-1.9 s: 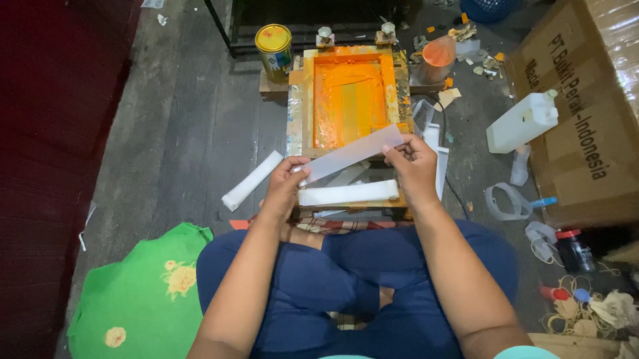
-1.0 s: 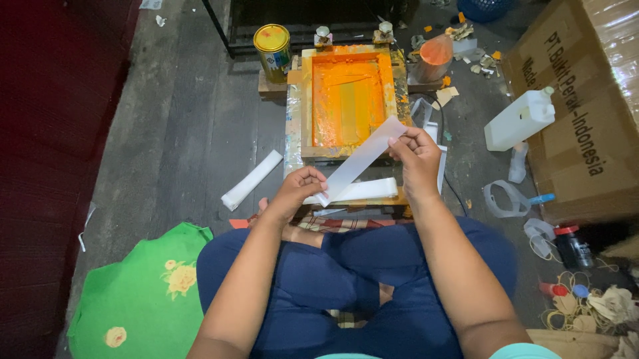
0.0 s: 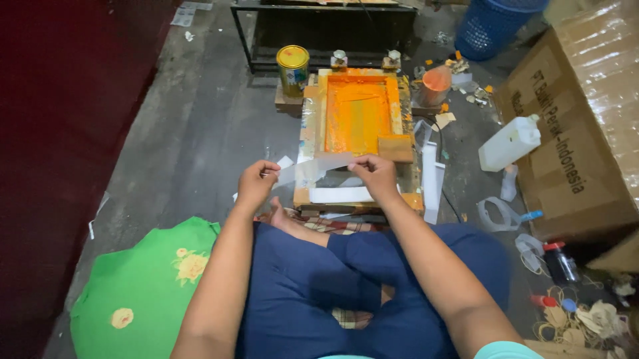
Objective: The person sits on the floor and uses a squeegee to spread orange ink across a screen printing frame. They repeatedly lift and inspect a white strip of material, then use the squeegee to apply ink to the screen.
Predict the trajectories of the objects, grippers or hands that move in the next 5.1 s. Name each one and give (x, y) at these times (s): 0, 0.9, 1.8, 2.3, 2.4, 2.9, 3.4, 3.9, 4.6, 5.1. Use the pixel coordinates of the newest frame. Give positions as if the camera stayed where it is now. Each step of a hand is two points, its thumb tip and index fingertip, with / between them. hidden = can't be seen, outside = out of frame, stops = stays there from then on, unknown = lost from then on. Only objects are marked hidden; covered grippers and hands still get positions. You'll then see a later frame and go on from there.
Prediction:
translucent white strip: (315, 166) (261, 169) (264, 177) (265, 176) (265, 177) (265, 176) (265, 177) (269, 173) hidden hidden
left hand: (275, 178)/(279, 169) (236, 180)/(238, 175) (245, 191)/(239, 184) (244, 193)/(241, 185) (244, 194)/(242, 187) (244, 194)/(244, 189) (249, 193)/(243, 185) (252, 175)/(235, 156) (334, 211)/(331, 180) (340, 210)/(334, 190)
right hand: (351, 168)/(352, 163) (280, 145)/(284, 146) (286, 160)/(291, 160) (286, 162)/(291, 161) (286, 162)/(291, 161) (284, 165)/(291, 163) (279, 163)/(284, 159) (275, 155)/(270, 147) (383, 205)/(380, 184) (388, 210)/(379, 188)

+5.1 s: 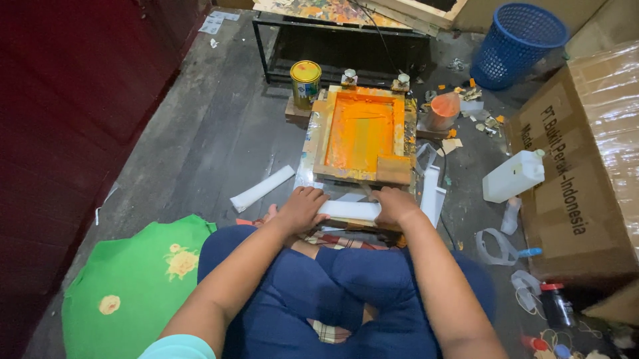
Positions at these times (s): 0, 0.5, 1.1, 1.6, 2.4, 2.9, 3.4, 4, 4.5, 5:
translucent white strip: hidden hidden hidden hidden hidden hidden hidden (349, 207) (352, 184) (354, 173)
left hand: (330, 215)/(327, 196) (332, 216)/(328, 198) (333, 215)/(328, 199) (331, 214)/(328, 197) (332, 216)/(329, 198) (332, 215)/(329, 198) (333, 215)/(328, 197) (333, 213)/(329, 195) (333, 196)/(330, 173) (320, 173)/(317, 164)
right hand: (378, 221)/(372, 199) (377, 221)/(373, 201) (377, 219)/(373, 199) (377, 220)/(373, 203) (379, 209)/(373, 197) (380, 211)/(373, 194) (378, 220)/(375, 196) (380, 219)/(377, 199) (382, 197)/(384, 180) (387, 187)/(389, 167)

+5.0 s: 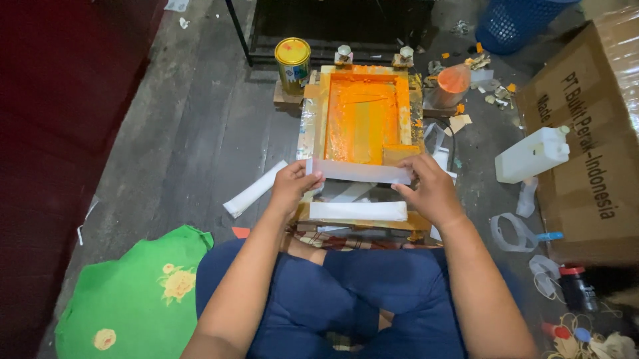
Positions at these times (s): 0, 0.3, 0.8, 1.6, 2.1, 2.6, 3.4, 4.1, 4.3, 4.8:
translucent white strip: (359, 173) (357, 170) (355, 166) (391, 194) (394, 197) (389, 188) (345, 171) (340, 168) stops
left hand: (321, 175)/(316, 164) (311, 168)/(311, 164) (308, 168)/(308, 169) (344, 195)/(345, 195) (344, 199)/(344, 200) (334, 185)/(336, 187) (296, 159)/(299, 162) (292, 159)/(295, 158) stops
right hand: (399, 187)/(401, 165) (393, 190)/(400, 167) (391, 170)/(393, 166) (351, 194)/(347, 182) (353, 193)/(347, 184) (369, 184)/(364, 175) (381, 175)/(377, 163) (387, 172)/(380, 160) stops

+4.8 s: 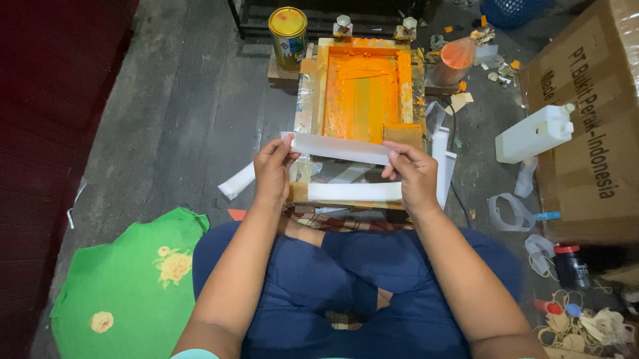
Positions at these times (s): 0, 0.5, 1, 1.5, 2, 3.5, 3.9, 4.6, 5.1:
translucent white strip: (339, 149) (336, 147) (318, 167) (316, 167) (334, 157) (352, 147) (352, 145) (361, 146) (362, 146)
left hand: (287, 139)/(290, 138) (284, 138)/(291, 135) (335, 165)/(346, 157) (336, 171)/(343, 158) (316, 155)/(319, 142) (300, 146)/(297, 139) (299, 146)/(297, 139) (302, 152)/(305, 145) (308, 152)/(306, 142)
right hand: (392, 153)/(386, 142) (393, 152)/(388, 141) (366, 170)/(366, 161) (361, 174)/(366, 167) (383, 161)/(386, 153) (403, 150)/(407, 143) (404, 147)/(407, 143) (405, 144)/(415, 139) (403, 148)/(418, 131)

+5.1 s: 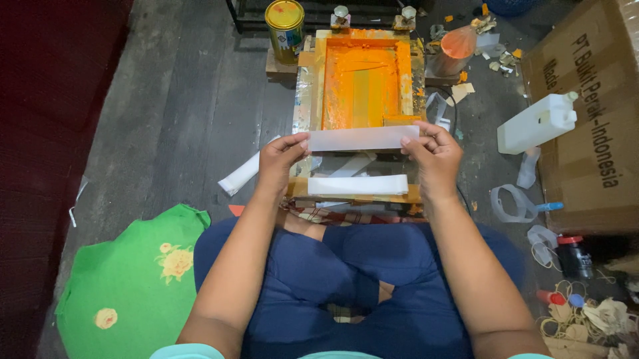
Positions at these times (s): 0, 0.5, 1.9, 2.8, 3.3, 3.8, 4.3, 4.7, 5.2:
translucent white strip: (361, 139) (360, 141) (401, 169) (358, 155) (340, 148) stops
left hand: (306, 146)/(304, 136) (307, 146)/(303, 137) (337, 173)/(339, 157) (307, 144)/(302, 136) (289, 136)/(285, 131) stops
right hand: (403, 140)/(418, 122) (406, 137)/(414, 135) (360, 164)/(358, 152) (366, 156)/(364, 142) (374, 153)/(371, 136) (378, 150)/(371, 135) (380, 149)/(374, 135) stops

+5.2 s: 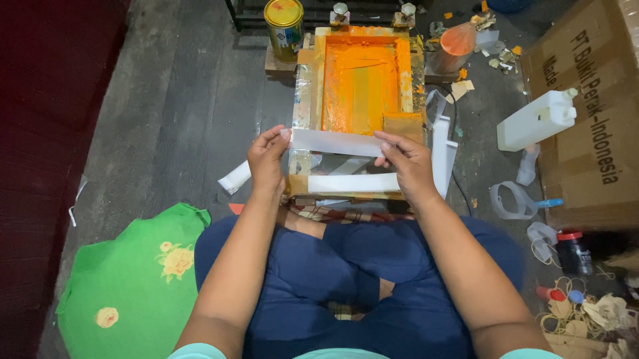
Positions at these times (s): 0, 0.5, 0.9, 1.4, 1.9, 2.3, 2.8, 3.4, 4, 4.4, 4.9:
translucent white strip: (336, 143) (336, 138) (327, 154) (315, 167) (324, 160) (342, 153) (350, 146) (354, 143) (349, 141) (343, 156) (332, 168)
orange-inked wooden screen printing frame: (361, 87) (361, 87) (361, 87) (361, 87) (361, 87) (361, 87) (361, 87) (361, 87) (361, 87) (369, 85) (372, 79)
left hand: (290, 135)/(282, 127) (286, 132)/(292, 132) (330, 156)/(337, 139) (342, 165)/(349, 151) (335, 159)/(336, 148) (326, 151)/(326, 142) (315, 145)/(311, 138) (322, 150)/(319, 143) (331, 178)/(332, 155) (322, 184)/(325, 157) (295, 194)/(304, 165)
right hand: (383, 145)/(378, 132) (388, 143)/(382, 129) (363, 162)/(363, 142) (349, 178)/(347, 157) (366, 164)/(366, 143) (384, 151)/(386, 130) (393, 144)/(396, 124) (385, 140)/(393, 122) (384, 121)/(387, 84) (380, 148)/(377, 111) (384, 139)/(384, 114)

